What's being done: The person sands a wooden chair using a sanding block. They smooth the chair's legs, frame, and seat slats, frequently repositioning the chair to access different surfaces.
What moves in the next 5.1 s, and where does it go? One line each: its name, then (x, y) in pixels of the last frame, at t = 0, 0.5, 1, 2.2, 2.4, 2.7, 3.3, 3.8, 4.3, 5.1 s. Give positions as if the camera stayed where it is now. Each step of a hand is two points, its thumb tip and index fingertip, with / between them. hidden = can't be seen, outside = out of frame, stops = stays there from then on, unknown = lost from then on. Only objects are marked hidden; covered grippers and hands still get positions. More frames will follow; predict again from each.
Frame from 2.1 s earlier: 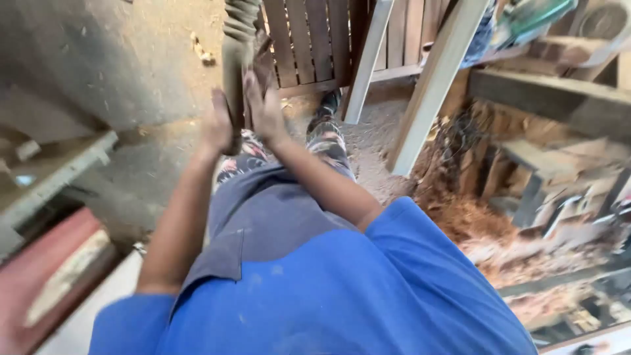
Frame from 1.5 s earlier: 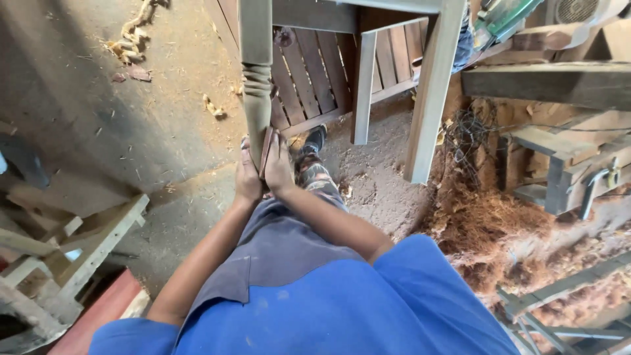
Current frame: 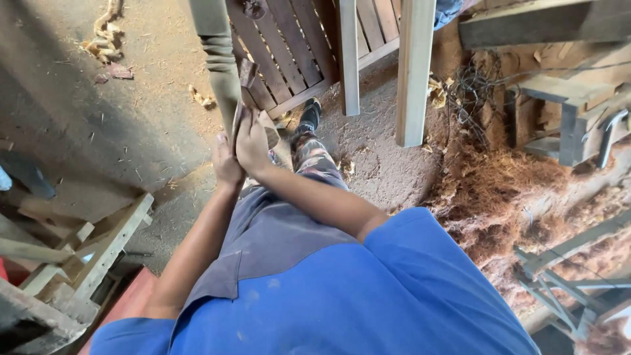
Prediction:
reddish-brown sandpaper piece: (238, 126) (217, 98) (216, 115) (221, 87) (229, 141) (211, 74) (231, 138) (228, 87) stops
wooden chair with turned legs: (291, 20) (296, 9) outside (295, 20) (289, 1) (293, 15) (296, 8) (295, 13) (298, 12) (298, 5)
left hand: (221, 135)/(242, 138) (204, 140)/(227, 130) (187, 142)/(208, 132) (218, 152)/(252, 160) (218, 139)/(242, 148) (217, 147)/(241, 156) (222, 141)/(236, 151) (203, 123)/(238, 134) (196, 134)/(216, 122) (198, 132)/(209, 118)
right hand: (247, 110)/(235, 123) (210, 67)/(237, 25) (205, 98)/(231, 55) (217, 97)/(190, 88) (226, 150)/(204, 143) (201, 88)/(176, 73) (219, 156)/(200, 142) (219, 105)/(206, 83) (218, 95)/(211, 70) (222, 99)/(220, 67)

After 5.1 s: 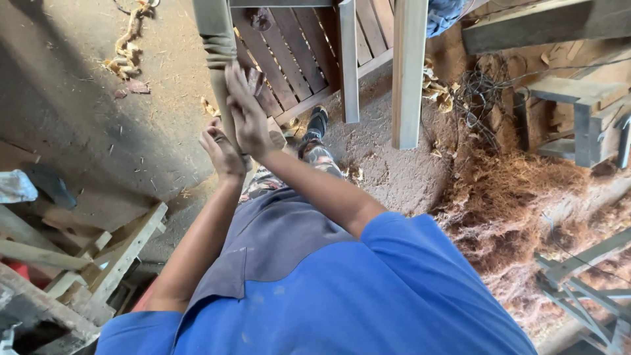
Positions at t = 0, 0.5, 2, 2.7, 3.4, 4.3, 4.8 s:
reddish-brown sandpaper piece: (240, 89) (245, 136) (238, 135) (318, 118) (359, 79) (409, 59) (384, 85)
wooden chair with turned legs: (301, 10) (298, 6) (300, 0) outside outside stops
left hand: (209, 133)/(220, 121) (209, 130)/(217, 122) (193, 127)/(218, 115) (241, 52)/(226, 46) (309, 82)/(306, 84) (403, 48)/(390, 47) (369, 76)/(349, 70)
right hand: (231, 101)/(229, 71) (236, 140)/(236, 116) (233, 148)/(227, 123) (334, 115)/(330, 94) (364, 65)/(354, 58) (429, 43)/(430, 52) (406, 81)/(383, 67)

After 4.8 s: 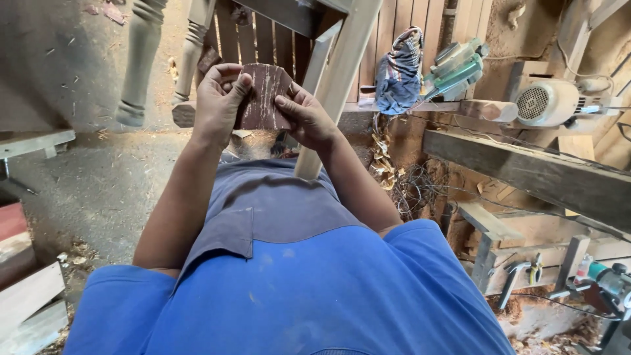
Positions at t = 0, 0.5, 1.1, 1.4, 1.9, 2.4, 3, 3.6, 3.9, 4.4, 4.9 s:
reddish-brown sandpaper piece: (262, 97) (177, 100) (187, 26) (148, 2) (165, 4) (160, 7) outside outside outside (165, 8) (170, 7)
wooden chair with turned legs: (286, 12) (286, 12) (286, 12) outside outside outside (296, 2) outside outside outside outside
left hand: (247, 79)/(242, 69) (179, 104)/(176, 97) (148, 54)/(107, 20) (168, 32)/(141, 20) (162, 33)/(139, 15) (159, 29)/(139, 17) (158, 47)/(147, 32) (157, 26)/(133, 17) (160, 18)/(133, 17) (162, 31)/(135, 18) (161, 32)/(135, 20)
right hand: (278, 101)/(268, 81) (175, 101)/(177, 73) (171, 22)/(179, 15) outside (164, 4)/outside (155, 5)/outside outside outside outside (163, 4)/outside outside

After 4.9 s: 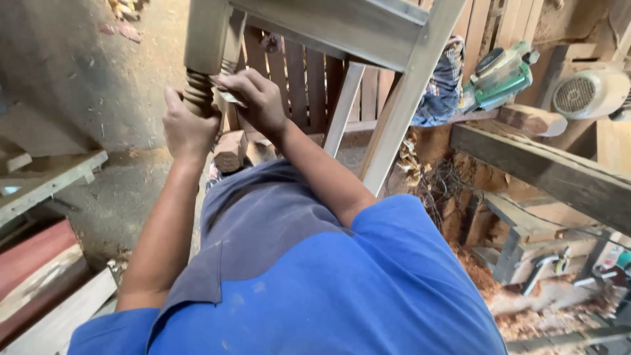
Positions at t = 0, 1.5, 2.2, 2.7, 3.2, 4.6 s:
reddish-brown sandpaper piece: (228, 94) (229, 72) (231, 78) (238, 43) (222, 70) (221, 47)
wooden chair with turned legs: (330, 28) (326, 22) (320, 5) (313, 12) (312, 12) (323, 15)
right hand: (221, 85)/(218, 84) (212, 64)/(217, 57) (212, 51)/(219, 59) (228, 17)/(230, 14) (212, 54)/(213, 56) (212, 37)/(224, 37)

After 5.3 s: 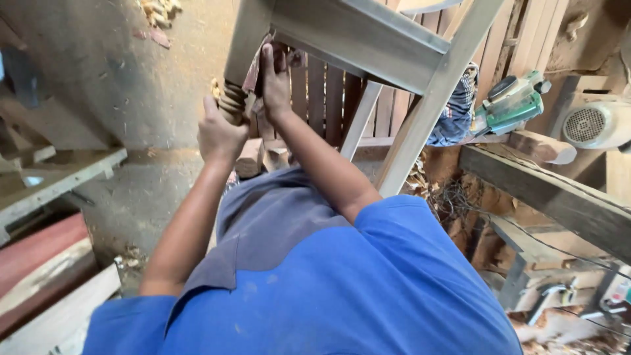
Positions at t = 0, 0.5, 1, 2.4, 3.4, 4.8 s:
reddish-brown sandpaper piece: (258, 67) (252, 89) (250, 73) (260, 83) (286, 60) (252, 100)
left hand: (249, 113)/(221, 108) (245, 116)/(223, 110) (246, 118)/(220, 112) (245, 118)/(222, 106) (231, 146)/(220, 124) unknown
right hand: (266, 48)/(268, 38) (261, 67)/(264, 69) (255, 52)/(258, 40) (266, 62)/(255, 76) (279, 56)/(292, 43) (246, 100)/(255, 85)

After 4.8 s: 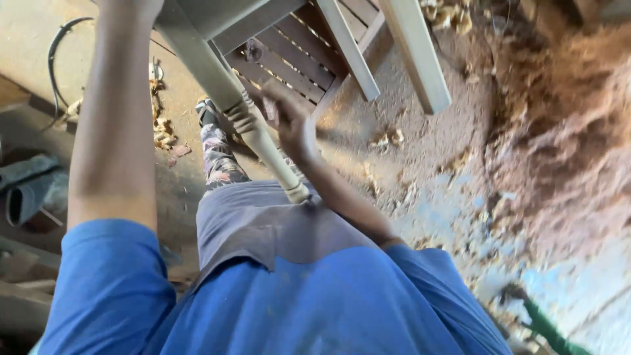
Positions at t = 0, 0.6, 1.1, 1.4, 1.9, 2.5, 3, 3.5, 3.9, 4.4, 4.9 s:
reddish-brown sandpaper piece: (271, 106) outside outside outside outside outside outside outside outside outside outside
right hand: (269, 111)/(262, 95) outside outside outside outside outside outside outside outside outside outside

